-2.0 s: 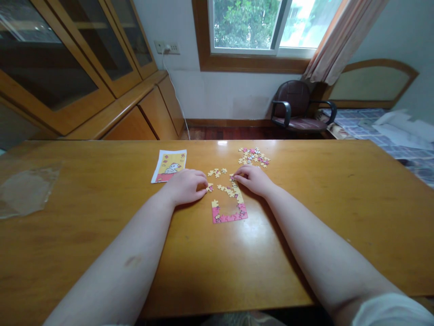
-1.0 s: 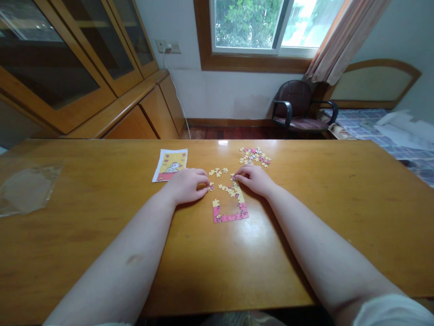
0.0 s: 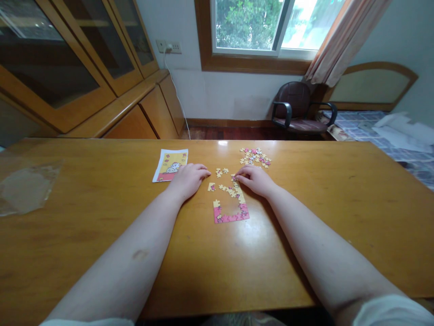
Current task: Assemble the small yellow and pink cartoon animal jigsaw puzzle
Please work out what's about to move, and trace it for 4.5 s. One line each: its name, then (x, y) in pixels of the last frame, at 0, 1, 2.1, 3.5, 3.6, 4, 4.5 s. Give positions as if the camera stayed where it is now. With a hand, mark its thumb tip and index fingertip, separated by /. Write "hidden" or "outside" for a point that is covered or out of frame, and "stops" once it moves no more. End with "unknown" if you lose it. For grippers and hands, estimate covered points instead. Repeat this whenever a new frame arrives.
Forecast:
left hand: (203, 176)/(210, 177) (219, 180)/(215, 178) (211, 187)/(210, 179) (216, 188)/(212, 182) (216, 188)/(213, 181) (215, 184)/(215, 184) (213, 184)/(214, 183)
right hand: (237, 177)/(236, 179) (235, 178)/(233, 177) (235, 179)/(232, 180) (221, 183)/(219, 184) (222, 183)/(219, 184) (226, 178)/(221, 178) (225, 179)/(222, 177)

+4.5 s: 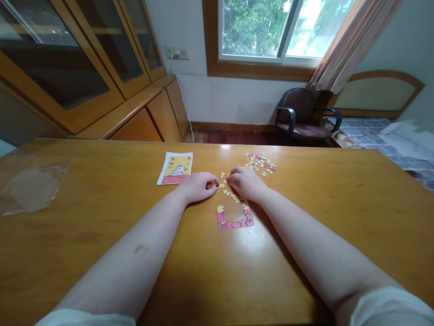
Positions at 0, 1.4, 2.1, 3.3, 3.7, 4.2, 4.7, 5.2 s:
left hand: (217, 188)/(218, 187) (223, 191)/(228, 184) (225, 197)/(231, 180) (221, 189)/(223, 186) (220, 188)/(222, 186) (220, 187)/(221, 186) (218, 183)/(219, 185) (218, 184)/(219, 186)
right hand: (229, 184)/(226, 182) (233, 184)/(230, 183) (238, 176)/(235, 177) (234, 181)/(235, 180) (230, 188)/(229, 188) (237, 205)/(234, 203) (237, 205)/(233, 204) (234, 202)/(234, 202)

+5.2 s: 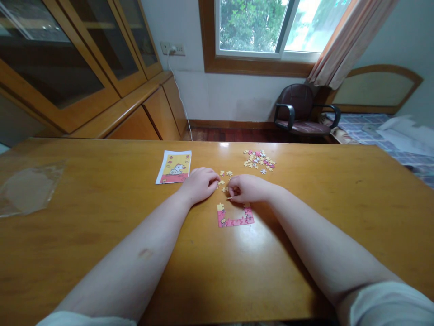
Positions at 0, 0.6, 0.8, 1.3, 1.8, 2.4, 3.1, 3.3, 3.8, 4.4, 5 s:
small yellow puzzle piece: (229, 198) (227, 181) (227, 181) (227, 182) (226, 181) stops
right hand: (234, 200)/(234, 199) (230, 182)/(227, 181) (229, 181)/(226, 181) (227, 184)/(226, 182) (227, 184)/(227, 181) (228, 183)/(228, 180) (229, 182)/(227, 182) (229, 182)/(227, 182) (234, 180)/(229, 182) (237, 173)/(230, 172) (236, 172)/(235, 173)

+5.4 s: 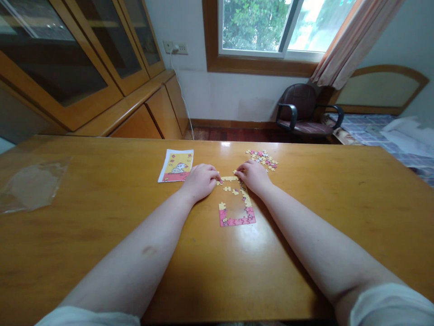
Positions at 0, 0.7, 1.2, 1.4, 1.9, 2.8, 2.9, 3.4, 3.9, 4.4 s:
small yellow puzzle piece: (235, 172) (225, 194) (228, 198) stops
left hand: (214, 179)/(220, 183) (209, 177)/(218, 172) (209, 176)/(217, 174) (212, 177)/(218, 179) (213, 178)/(220, 180) (214, 177)/(220, 179) (214, 177)/(220, 179) (224, 189)/(227, 189) stops
right hand: (236, 172)/(238, 173) (229, 191)/(224, 193) (233, 187)/(226, 189) (236, 186)/(228, 189) (229, 190)/(227, 189) (229, 186)/(228, 188) (231, 188)/(227, 189) (231, 196)/(234, 193) (230, 199)/(232, 199) (231, 201)/(228, 200)

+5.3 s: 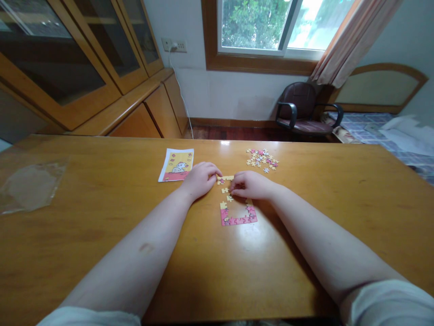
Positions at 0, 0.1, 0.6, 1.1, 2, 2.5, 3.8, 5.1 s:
small yellow puzzle piece: (224, 190) (224, 190) (224, 191) (225, 192) (225, 192) (220, 200) (222, 201) (222, 196)
left hand: (214, 176)/(220, 179) (214, 175)/(220, 178) (215, 176)/(220, 179) (215, 176)/(220, 179) (215, 176)/(221, 179) (215, 177)/(221, 179) (248, 258)/(238, 220) unknown
right hand: (234, 192)/(232, 193) (235, 186)/(234, 188) (227, 190)/(227, 188) (228, 193)/(227, 192) (228, 193)/(227, 192) (224, 200)/(220, 201) (227, 200)/(223, 202) (223, 193)/(220, 194)

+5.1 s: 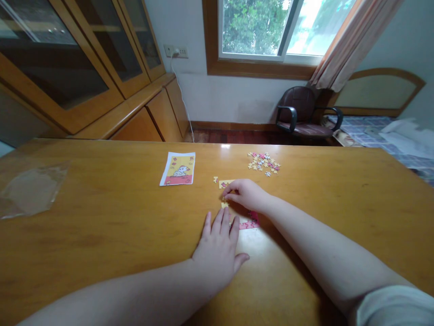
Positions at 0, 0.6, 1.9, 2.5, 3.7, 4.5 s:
small yellow puzzle piece: hidden hidden (238, 195) (234, 193) (226, 186) (228, 185)
right hand: (225, 197)/(222, 198) (223, 198)/(220, 199) (244, 197)/(239, 195) (238, 197)/(230, 194) (228, 189)/(225, 186) (231, 184)/(228, 183)

